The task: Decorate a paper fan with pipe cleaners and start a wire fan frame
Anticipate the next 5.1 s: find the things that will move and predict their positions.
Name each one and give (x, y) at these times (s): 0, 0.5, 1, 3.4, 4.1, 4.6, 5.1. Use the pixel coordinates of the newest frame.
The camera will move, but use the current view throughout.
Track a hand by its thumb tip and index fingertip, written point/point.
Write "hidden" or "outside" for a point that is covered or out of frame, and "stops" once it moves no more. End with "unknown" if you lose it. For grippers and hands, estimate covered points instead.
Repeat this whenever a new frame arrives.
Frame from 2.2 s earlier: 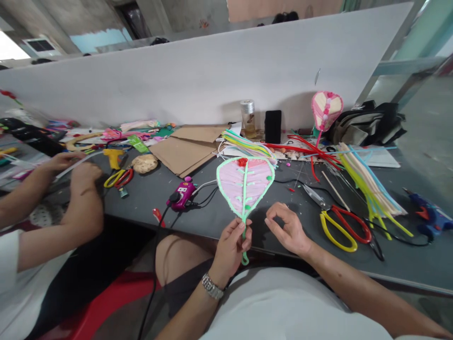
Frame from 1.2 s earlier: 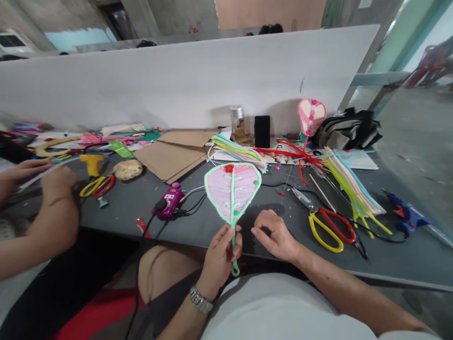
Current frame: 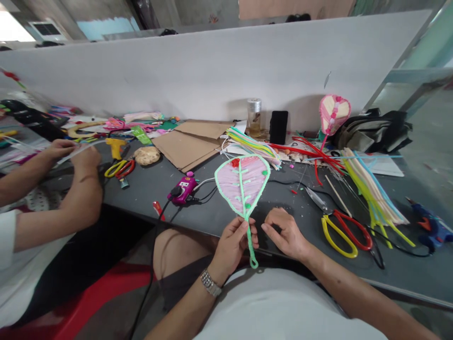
green-rimmed pink fan with flowers: (242, 182) (241, 185) (228, 186) (270, 173) (294, 95) (302, 102) (303, 102)
left hand: (251, 222)/(253, 224) (251, 223)/(253, 225) (254, 223)/(254, 225) (250, 191)/(252, 190) (284, 95)/(282, 94) (296, 96)/(293, 95) (298, 103)/(291, 103)
right hand: (264, 225)/(270, 233) (264, 225)/(270, 234) (257, 234)/(263, 235) (302, 184)/(306, 194) (351, 186)/(340, 190) (348, 187)/(339, 195) (342, 188)/(333, 196)

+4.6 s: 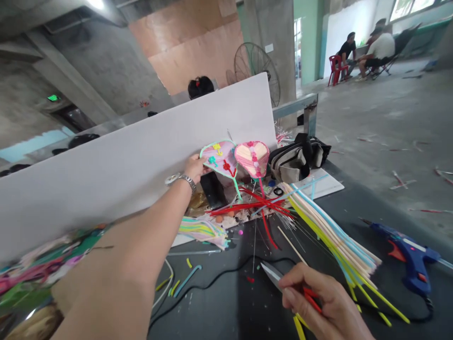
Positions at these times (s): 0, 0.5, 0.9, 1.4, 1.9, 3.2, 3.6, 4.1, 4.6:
green-rimmed pink fan with flowers: (219, 159) (220, 158) (220, 158) (221, 159) (223, 159) (210, 156) (201, 153) (202, 155) (194, 154)
pink and cream heart-patterned fan: (253, 158) (253, 158) (253, 158) (253, 158) (253, 158) (238, 153) (239, 151) (238, 152) (227, 149)
bunch of red pipe cleaners: (253, 204) (253, 204) (253, 204) (253, 204) (253, 204) (253, 204) (253, 204) (245, 211) (248, 206)
left hand: (210, 157)/(208, 158) (216, 162)/(210, 165) (238, 178)/(233, 180) (244, 182)/(241, 183) (247, 179)/(242, 180) (237, 164)/(233, 165) (234, 162)/(229, 165) (237, 165)/(231, 167) (227, 158)/(221, 162)
right hand: (283, 290)/(283, 298) (280, 288)/(280, 297) (280, 292)/(280, 302) (279, 292)/(278, 304) (278, 294)/(276, 303) (276, 290)/(275, 301) (278, 276)/(277, 282) (254, 203)/(258, 202) (283, 208)/(278, 208)

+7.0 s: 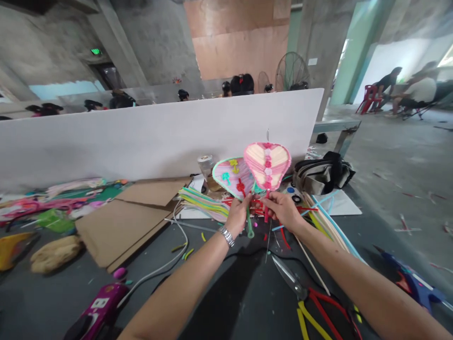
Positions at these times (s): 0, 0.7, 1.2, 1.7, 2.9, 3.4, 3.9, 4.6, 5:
green-rimmed pink fan with flowers: (233, 177) hidden hidden (178, 229) hidden hidden hidden (209, 220) (224, 220)
pink and cream heart-patterned fan: (268, 165) (222, 193) (208, 214) (215, 243) (222, 241) (214, 232) (225, 213) (193, 212) (199, 213)
left hand: (255, 193)/(255, 198) (232, 221)/(246, 219) (229, 239)/(239, 234) (236, 262)/(238, 249) (197, 231)/(203, 219) (189, 217)/(195, 215) (228, 258)/(227, 258) (210, 253)/(212, 252) (223, 260)/(218, 271)
right hand: (260, 198)/(265, 205) (241, 239)/(243, 244) (241, 240)/(242, 245) (243, 221)/(232, 205) (232, 204)/(238, 205) (226, 226)/(230, 221) (233, 218)/(239, 206) (233, 210)/(244, 212) (227, 210)/(236, 205)

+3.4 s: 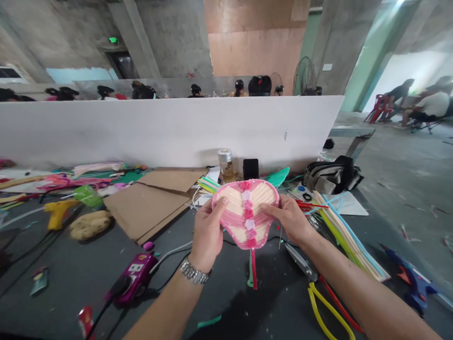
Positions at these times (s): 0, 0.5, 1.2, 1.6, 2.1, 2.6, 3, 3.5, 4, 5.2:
green-rimmed pink fan with flowers: hidden hidden (252, 198) (263, 200) (265, 191) (264, 200) hidden hidden hidden (254, 226)
pink and cream heart-patterned fan: (247, 212) (253, 199) (224, 196) (228, 197) (235, 200) (234, 204) (238, 204) (237, 204) (237, 204) (237, 210)
left hand: (230, 197)/(229, 197) (255, 236)/(251, 238) (241, 230)/(238, 232) (250, 238)/(243, 248) (250, 235)/(247, 244) (251, 238)/(249, 242) (251, 239)/(249, 246) (249, 239)/(249, 243) (251, 237)/(248, 238) (238, 257)/(235, 261)
right hand: (259, 208)/(258, 206) (265, 201)/(265, 194) (263, 196)/(268, 200) (257, 196)/(261, 194) (259, 194)/(261, 186) (272, 184)/(273, 177) (246, 203)/(248, 194) (249, 198)/(249, 197) (248, 206)/(248, 197) (245, 209)/(248, 209)

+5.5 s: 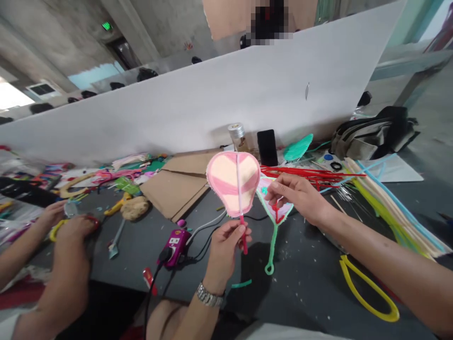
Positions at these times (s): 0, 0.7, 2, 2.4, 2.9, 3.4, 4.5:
green-rimmed pink fan with flowers: (274, 199) (274, 198) (248, 185) (247, 182) (236, 185) (219, 186) (226, 171)
pink and cream heart-patterned fan: (235, 181) (227, 174) (245, 187) (239, 184) (237, 190) (222, 196) (220, 188)
left hand: (247, 225)/(246, 226) (246, 214)/(245, 213) (258, 227)/(259, 230) (256, 225)/(256, 227) (256, 225)/(255, 224) (256, 227)/(251, 228) (241, 219)/(251, 216)
right hand: (268, 184)/(271, 196) (270, 235)/(281, 241) (251, 228)/(263, 233) (251, 225)/(261, 232) (252, 232)/(259, 227) (247, 230)/(255, 226) (242, 237)/(249, 228)

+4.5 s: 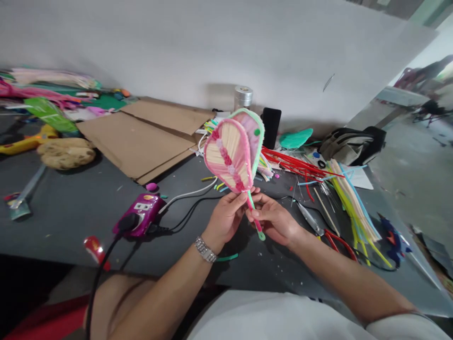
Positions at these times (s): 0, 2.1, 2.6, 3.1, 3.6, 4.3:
pink and cream heart-patterned fan: (228, 155) (320, 119) (335, 112) (363, 113) (352, 120) (316, 117)
small teal leaf-shaped fan: (296, 139) (296, 139) (302, 126) (318, 116) (311, 124) (294, 136)
left hand: (251, 194)/(254, 192) (253, 199)/(246, 198) (252, 200)/(245, 198) (256, 201)/(249, 200) (257, 201)/(250, 200) (252, 200)/(245, 200)
right hand: (251, 212)/(250, 205) (299, 139)/(301, 140) (302, 134)/(303, 136) (316, 125)/(312, 129) (307, 130)/(307, 133) (291, 136)/(291, 138)

